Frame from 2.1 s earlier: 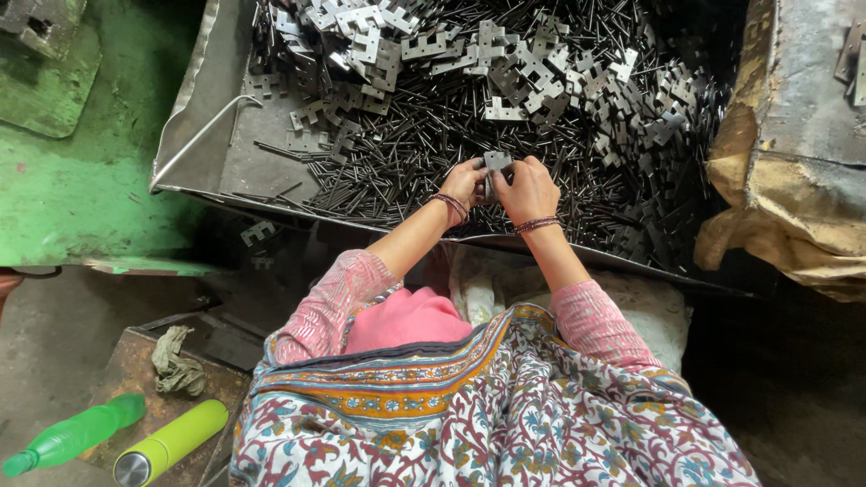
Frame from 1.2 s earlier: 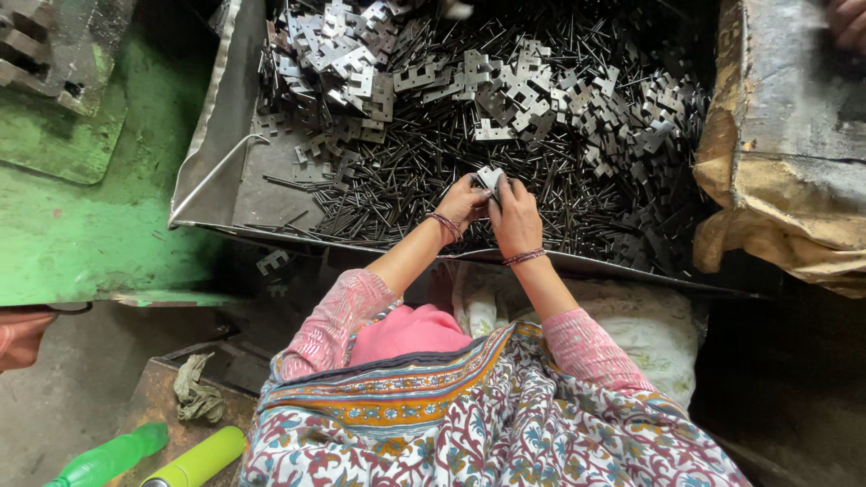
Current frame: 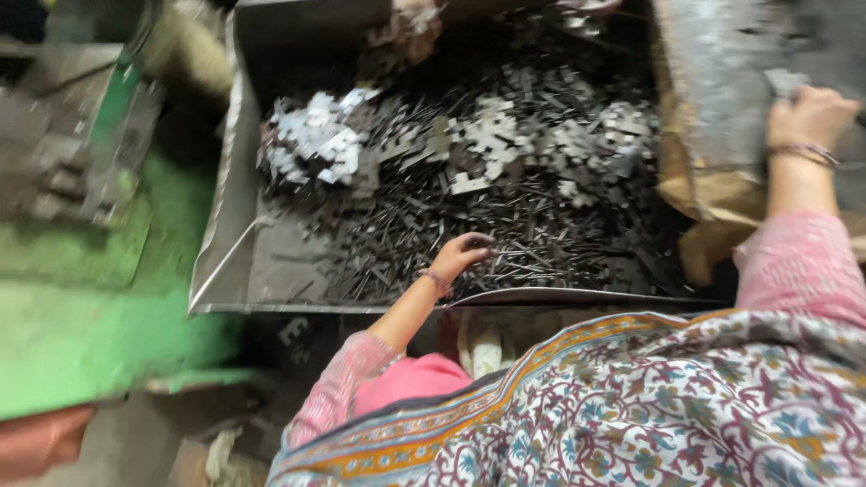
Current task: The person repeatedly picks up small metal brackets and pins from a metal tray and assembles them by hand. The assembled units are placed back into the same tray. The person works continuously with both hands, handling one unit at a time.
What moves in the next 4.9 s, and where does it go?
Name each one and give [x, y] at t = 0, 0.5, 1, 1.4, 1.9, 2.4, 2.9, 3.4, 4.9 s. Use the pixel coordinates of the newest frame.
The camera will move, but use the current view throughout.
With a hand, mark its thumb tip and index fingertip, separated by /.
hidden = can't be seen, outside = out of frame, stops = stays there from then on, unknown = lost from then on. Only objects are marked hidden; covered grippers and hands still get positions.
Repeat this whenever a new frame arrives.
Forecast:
notched steel hinge leaf: hidden hidden hidden [363, 217] [437, 231] [452, 241] [466, 250] [480, 258] [499, 263]
left hand: [486, 250]/[492, 240] [406, 227]/[413, 220] [339, 212]/[321, 201] [368, 232]/[359, 210] [436, 249]/[443, 234] [494, 247]/[495, 244] [494, 260]/[498, 258] [487, 252]/[487, 247] [496, 261]/[501, 254]
right hand: [788, 101]/[790, 100] [609, 217]/[602, 204] [524, 264]/[523, 251] [526, 266]/[524, 258] [532, 270]/[533, 265] [543, 263]/[546, 234] [541, 263]/[543, 234] [541, 265]/[538, 244] [508, 252]/[519, 252]

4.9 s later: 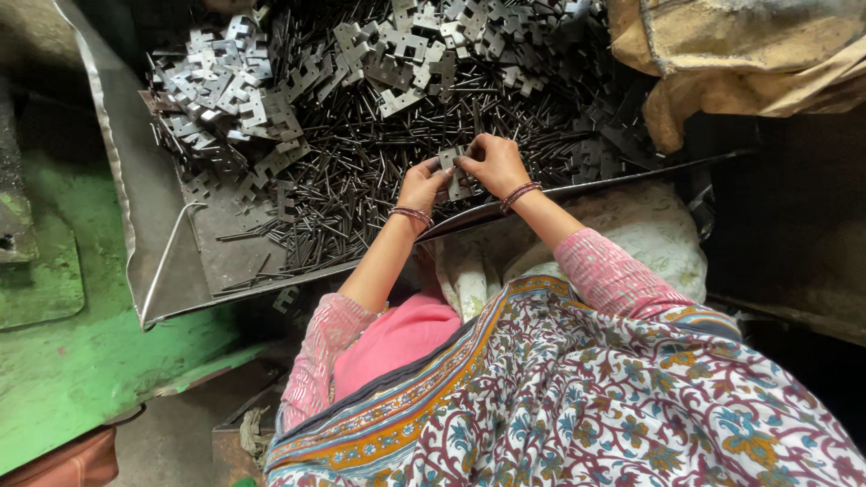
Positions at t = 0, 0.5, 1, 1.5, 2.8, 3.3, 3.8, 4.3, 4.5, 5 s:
notched steel hinge leaf: [453, 172] [447, 172] [454, 172] [451, 171] [456, 174] [447, 154] outside hidden hidden hidden
notched steel hinge leaf: hidden hidden [530, 85] [524, 113] [468, 170] [465, 157] outside hidden hidden hidden
notched steel hinge leaf: hidden hidden hidden hidden hidden hidden [389, 65] [424, 154] [441, 167] [501, 142]
left hand: [450, 170]/[454, 160] [442, 168]/[447, 157] [450, 169]/[456, 160] [445, 165]/[452, 159] [453, 160]/[462, 159] [444, 146]/[452, 153] [411, 98]/[409, 88] [416, 161]/[418, 140] [444, 177]/[439, 163] [265, 172]/[250, 150]
right hand: [459, 158]/[472, 154] [538, 111]/[538, 105] [531, 102]/[549, 82] [528, 131]/[544, 98] [482, 153]/[462, 133] [471, 172]/[471, 141] outside outside [449, 190]/[436, 164] [508, 143]/[506, 132]

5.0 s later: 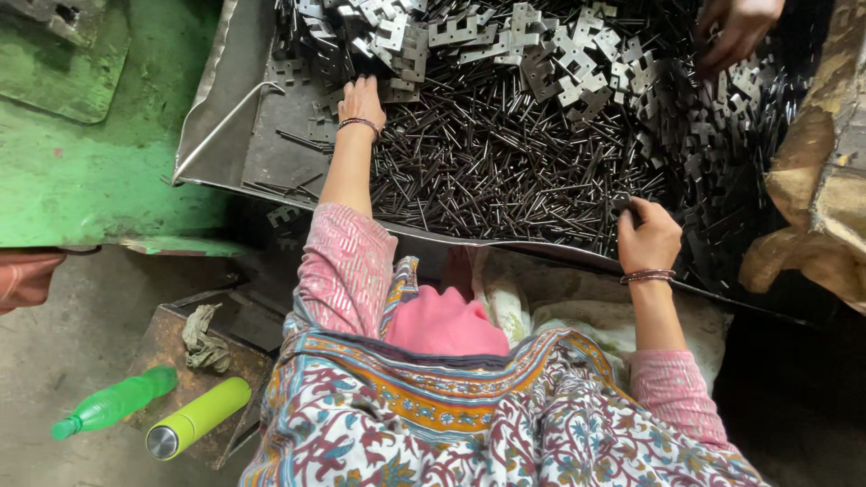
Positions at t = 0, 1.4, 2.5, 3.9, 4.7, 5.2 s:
left hand: [374, 104]/[374, 75] [482, 97]/[484, 83] [482, 157]/[485, 157] [484, 151]/[485, 151] [499, 172]/[498, 173] [537, 184]/[538, 182]
right hand: [629, 210]/[632, 200] [620, 208]/[621, 200] [620, 208]/[621, 199] [620, 208]/[621, 200] [621, 209]/[622, 201] [624, 198]/[619, 187]

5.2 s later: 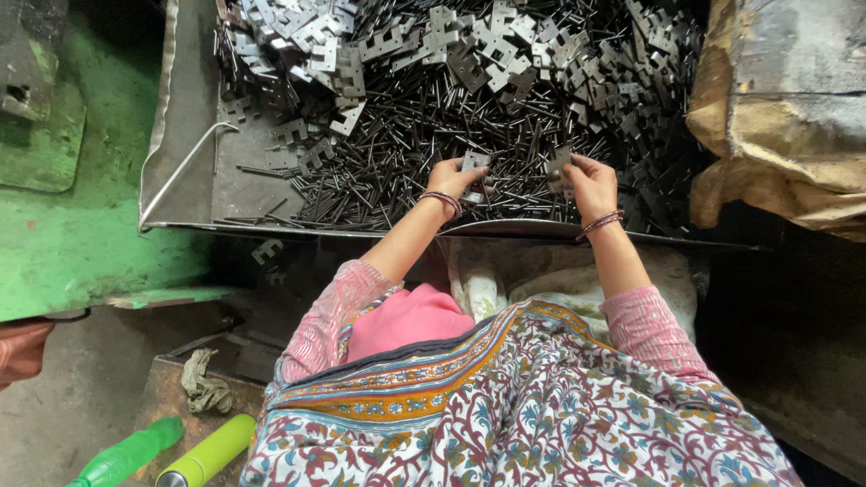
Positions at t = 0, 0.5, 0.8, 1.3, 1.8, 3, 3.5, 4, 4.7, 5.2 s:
notched steel hinge leaf: [559, 168] [511, 165] [498, 165] [497, 166] [494, 173] [486, 181] [484, 178] [491, 192] [493, 174] [491, 171]
notched steel hinge leaf: [475, 173] [482, 171] [482, 172] [486, 170] [485, 165] [481, 176] [480, 174] [486, 187] [488, 172] [487, 169]
right hand: [567, 165]/[561, 155] [512, 173]/[513, 156] [495, 168]/[502, 153] [515, 167]/[512, 154] [488, 192]/[500, 163] [488, 194]/[492, 167] [493, 181]/[499, 160] [492, 183]/[492, 172] [490, 190]/[504, 158] [489, 182]/[505, 153]

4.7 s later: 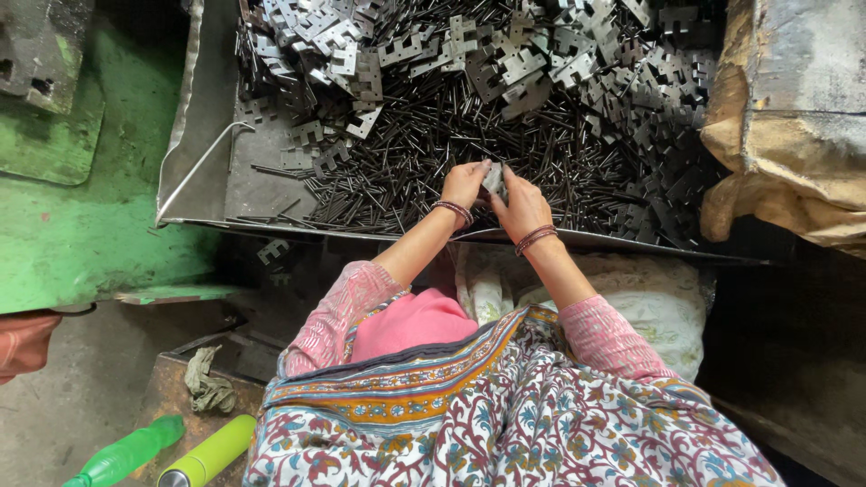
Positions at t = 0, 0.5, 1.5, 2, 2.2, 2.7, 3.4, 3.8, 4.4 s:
notched steel hinge leaf: [495, 180] [494, 177] [588, 123] hidden hidden hidden hidden hidden hidden
notched steel hinge leaf: [491, 177] [490, 174] [582, 121] hidden hidden hidden hidden hidden hidden
left hand: [488, 164]/[496, 167] [482, 158]/[489, 167] [485, 158]/[501, 172] [457, 166]/[462, 164] [351, 141]/[351, 139] [316, 148]/[306, 153] [429, 146]/[438, 139] [455, 148]/[456, 146] [481, 181]/[478, 161]
right hand: [493, 195]/[507, 163] [492, 188]/[508, 159] [590, 137]/[602, 118] unknown

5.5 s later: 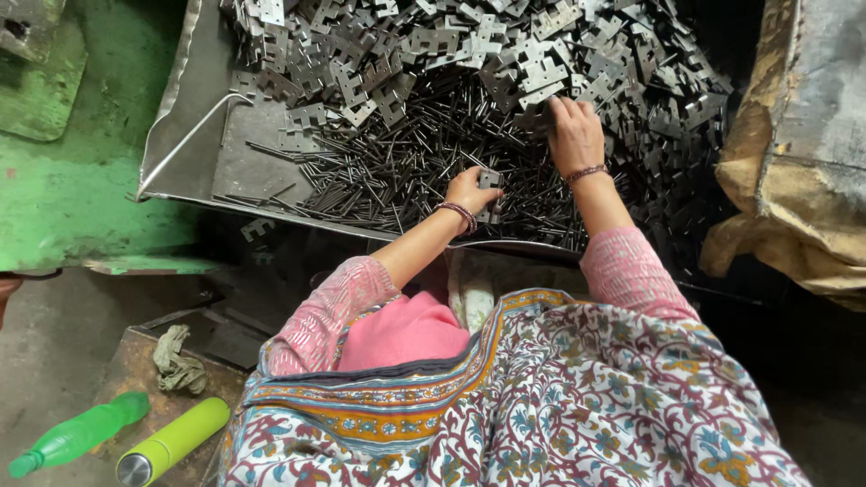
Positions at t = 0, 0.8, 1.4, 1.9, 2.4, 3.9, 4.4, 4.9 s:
notched steel hinge leaf: [539, 119] [565, 185] [562, 191] [563, 189] [560, 179] hidden hidden hidden
notched steel hinge leaf: hidden hidden hidden hidden hidden hidden [369, 109] [480, 167]
left hand: [500, 192]/[494, 179] [500, 189]/[493, 175] [498, 174]/[498, 174] [498, 172]/[502, 176] [494, 168]/[502, 174] [365, 97]/[355, 88] [364, 121]/[363, 103] [465, 165]/[471, 160]
right hand: [555, 125]/[550, 96] [560, 202]/[573, 175] [555, 213]/[571, 181] [556, 208]/[566, 184] [554, 201]/[561, 179] unknown

